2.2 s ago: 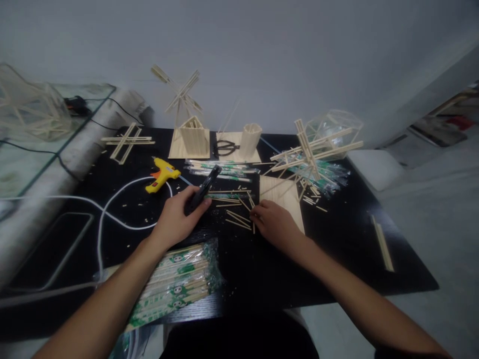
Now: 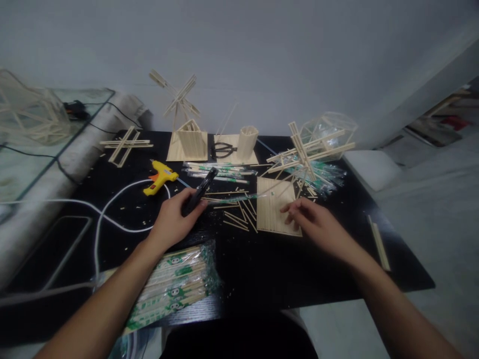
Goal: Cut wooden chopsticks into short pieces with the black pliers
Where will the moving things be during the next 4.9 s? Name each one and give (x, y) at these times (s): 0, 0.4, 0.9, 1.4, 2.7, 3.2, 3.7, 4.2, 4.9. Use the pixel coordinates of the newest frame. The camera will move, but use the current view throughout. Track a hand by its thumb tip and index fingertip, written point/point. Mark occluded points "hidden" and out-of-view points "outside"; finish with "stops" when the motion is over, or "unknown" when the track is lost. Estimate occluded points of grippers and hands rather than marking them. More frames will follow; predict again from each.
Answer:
black pliers: (201, 190) (201, 196) (204, 199) (199, 191) (223, 231) (203, 199) (197, 185) (197, 183) (212, 161)
clear and green chopstick wrapper: (243, 197) (236, 199) (233, 189) (221, 160) (263, 221) (367, 185) (322, 178) hidden hidden
left hand: (207, 202)/(203, 201) (203, 208)/(198, 205) (200, 210)/(199, 203) (198, 204)/(194, 201) (210, 236)/(219, 232) (212, 206)/(211, 202) (200, 195)/(201, 202) (193, 191)/(200, 204) (207, 165)/(219, 177)
right hand: (289, 209)/(289, 216) (292, 209)/(292, 217) (305, 209)/(309, 218) (338, 190)/(345, 194) (274, 212)/(271, 214) (383, 181)/(389, 196) (332, 176)/(328, 178) (273, 215)/(269, 215) (230, 202)/(232, 202)

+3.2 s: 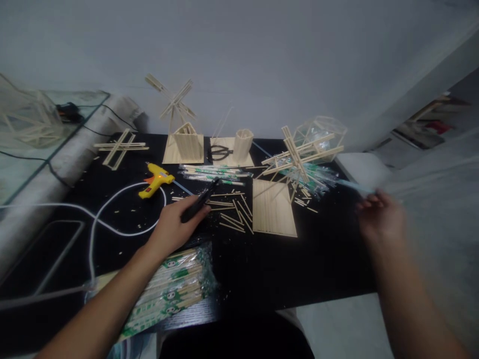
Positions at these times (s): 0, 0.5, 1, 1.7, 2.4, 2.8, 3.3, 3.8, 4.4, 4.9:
black pliers: (199, 201) (193, 188) (193, 186) (208, 164) (163, 157) (186, 168) (173, 166) (176, 168) (185, 171) (193, 175)
long wooden chopstick: (221, 203) (221, 203) (221, 203) (219, 203) (219, 173) (225, 224) (222, 220) (212, 216) (217, 216) (235, 214)
clear and green chopstick wrapper: (355, 186) (315, 180) hidden hidden hidden hidden hidden hidden hidden hidden
left hand: (208, 208)/(207, 205) (196, 197)/(197, 205) (189, 193)/(196, 207) (203, 168)/(215, 180) (164, 168)/(181, 169) (183, 176)/(196, 181) (169, 172)/(185, 179) (173, 174)/(188, 181) (183, 178)/(195, 185) (191, 181)/(198, 196)
right hand: (371, 182)/(376, 196) (324, 178)/(320, 179) (268, 216)/(264, 216) (226, 204)/(228, 205) (250, 191)/(251, 193) (241, 269)/(245, 277) (229, 263)/(225, 271) (233, 253)/(231, 260) (242, 240)/(244, 248) (256, 187)/(259, 192)

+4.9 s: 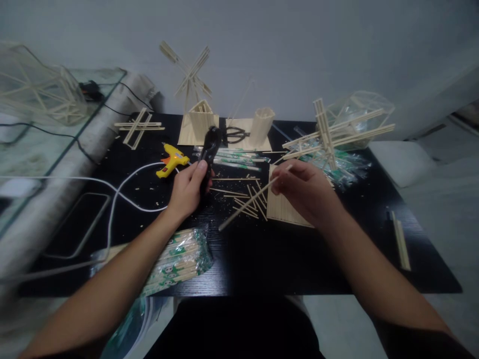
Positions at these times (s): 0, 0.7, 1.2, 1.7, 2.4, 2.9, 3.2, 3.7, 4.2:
black pliers: (208, 156) (231, 168) (235, 172) (235, 172) (235, 172) (236, 173) (236, 174) (235, 174) (227, 167)
long wooden chopstick: (252, 198) (258, 168) (258, 174) hidden hidden hidden (257, 192) stops
left hand: (205, 162)/(213, 178) (234, 178)/(231, 176) (234, 182)/(229, 179) (234, 181)/(227, 184) (234, 181)/(226, 188) (234, 180)/(222, 192) (234, 180)/(221, 193) (234, 180)/(221, 194) (227, 175)/(216, 189)
right hand: (277, 171)/(278, 177) (253, 164)/(250, 165) (251, 168)/(251, 173) (250, 169)/(248, 172) (249, 170)/(249, 176) (248, 171)/(248, 176) (246, 171)/(247, 179) (245, 172)/(246, 180) (249, 166)/(245, 175)

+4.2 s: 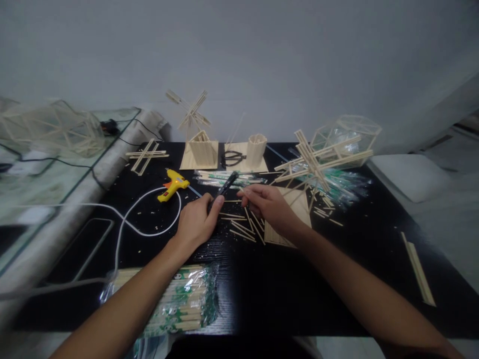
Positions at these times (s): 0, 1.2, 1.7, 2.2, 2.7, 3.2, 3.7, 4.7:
black pliers: (224, 189) (231, 195) (231, 198) (231, 196) (232, 197) (221, 190) (195, 189) (188, 176)
long wooden chopstick: (253, 216) (253, 218) (253, 220) (253, 219) (254, 220) (260, 233) (225, 199) (217, 209)
left hand: (223, 198)/(214, 211) (230, 204)/(218, 207) (230, 206)/(219, 211) (230, 205)/(218, 208) (230, 206)/(219, 211) (226, 195)/(224, 214) (202, 182)/(213, 192) (212, 189)/(206, 197)
right hand: (242, 190)/(239, 198) (245, 191)/(246, 206) (244, 192)/(246, 207) (244, 193)/(246, 204) (243, 193)/(246, 204) (244, 191)/(243, 188) (262, 208)/(270, 215) (244, 226)/(240, 226)

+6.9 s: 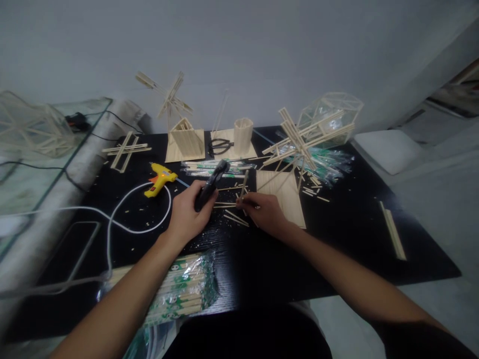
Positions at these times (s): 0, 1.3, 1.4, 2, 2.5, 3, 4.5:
black pliers: (211, 184) (213, 190) (215, 189) (225, 194) (228, 197) (227, 198) (220, 200)
long wooden chopstick: (244, 187) (243, 185) (251, 177) (241, 183) (240, 181) stops
left hand: (215, 194)/(213, 193) (202, 202)/(204, 189) (203, 202)/(206, 189) (215, 206)/(215, 190) (218, 209)/(216, 204) (214, 210)/(212, 208) (226, 204)/(210, 212)
right hand: (237, 205)/(236, 206) (240, 201)/(240, 203) (244, 195)/(244, 197) (245, 194)/(242, 197) (245, 197)/(248, 204) (244, 197)/(247, 205) (243, 199)/(243, 203)

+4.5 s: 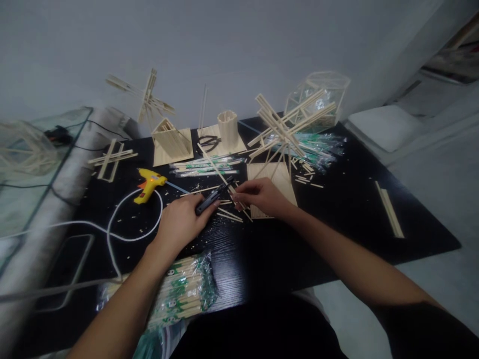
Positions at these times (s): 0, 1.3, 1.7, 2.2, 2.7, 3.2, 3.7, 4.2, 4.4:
black pliers: (210, 199) (214, 197) (217, 196) (218, 196) (219, 195) (221, 195) (221, 197) (220, 199) (221, 207)
long wooden chopstick: (224, 181) (224, 180) (225, 180) (226, 180) (228, 180) (226, 183) (228, 185) (228, 186) (236, 192)
left hand: (217, 203)/(201, 212) (216, 200)/(203, 210) (218, 202)/(207, 210) (218, 201)/(205, 213) (219, 202)/(204, 210) (219, 203)/(207, 211) (219, 205)/(208, 212) (221, 205)/(207, 214) (225, 209)/(212, 218)

